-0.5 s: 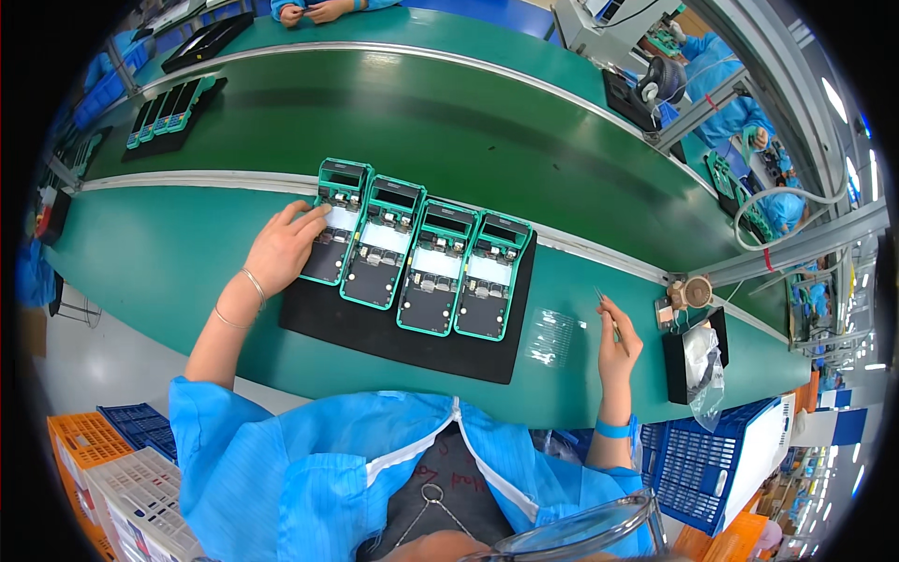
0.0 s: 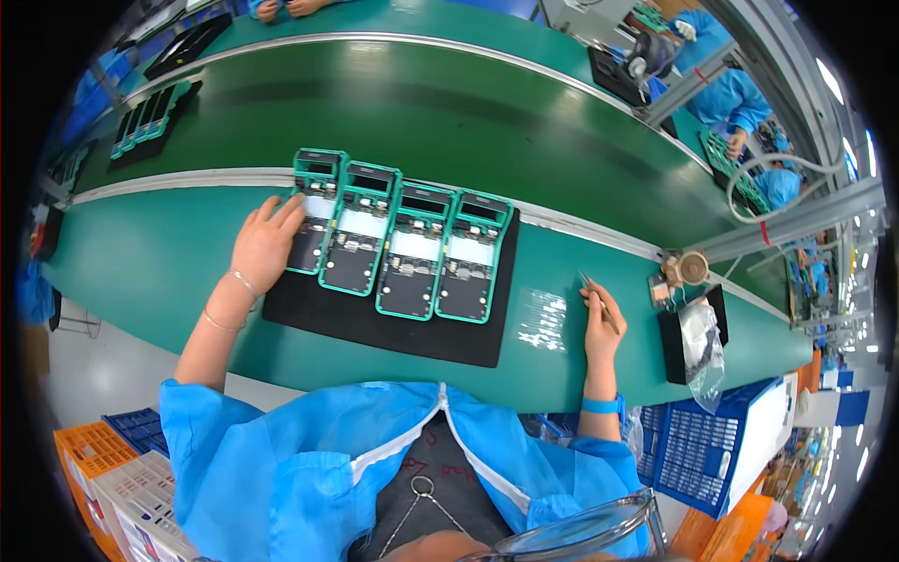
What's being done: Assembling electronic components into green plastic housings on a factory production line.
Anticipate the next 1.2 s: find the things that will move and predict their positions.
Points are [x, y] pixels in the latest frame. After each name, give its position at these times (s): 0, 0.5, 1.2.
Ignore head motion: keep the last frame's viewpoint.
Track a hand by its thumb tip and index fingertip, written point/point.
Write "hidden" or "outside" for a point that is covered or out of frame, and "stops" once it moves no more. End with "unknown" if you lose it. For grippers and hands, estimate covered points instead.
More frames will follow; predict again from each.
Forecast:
black foam tray with four green housings: [393, 271] [403, 260] [391, 219]
metal tweezers: [596, 296] [601, 307] [607, 354]
left hand: [286, 231]/[299, 211] [381, 353]/[402, 322] [464, 321]/[473, 294]
right hand: [593, 296]/[591, 282] [592, 301]/[591, 289] [601, 348]/[598, 336]

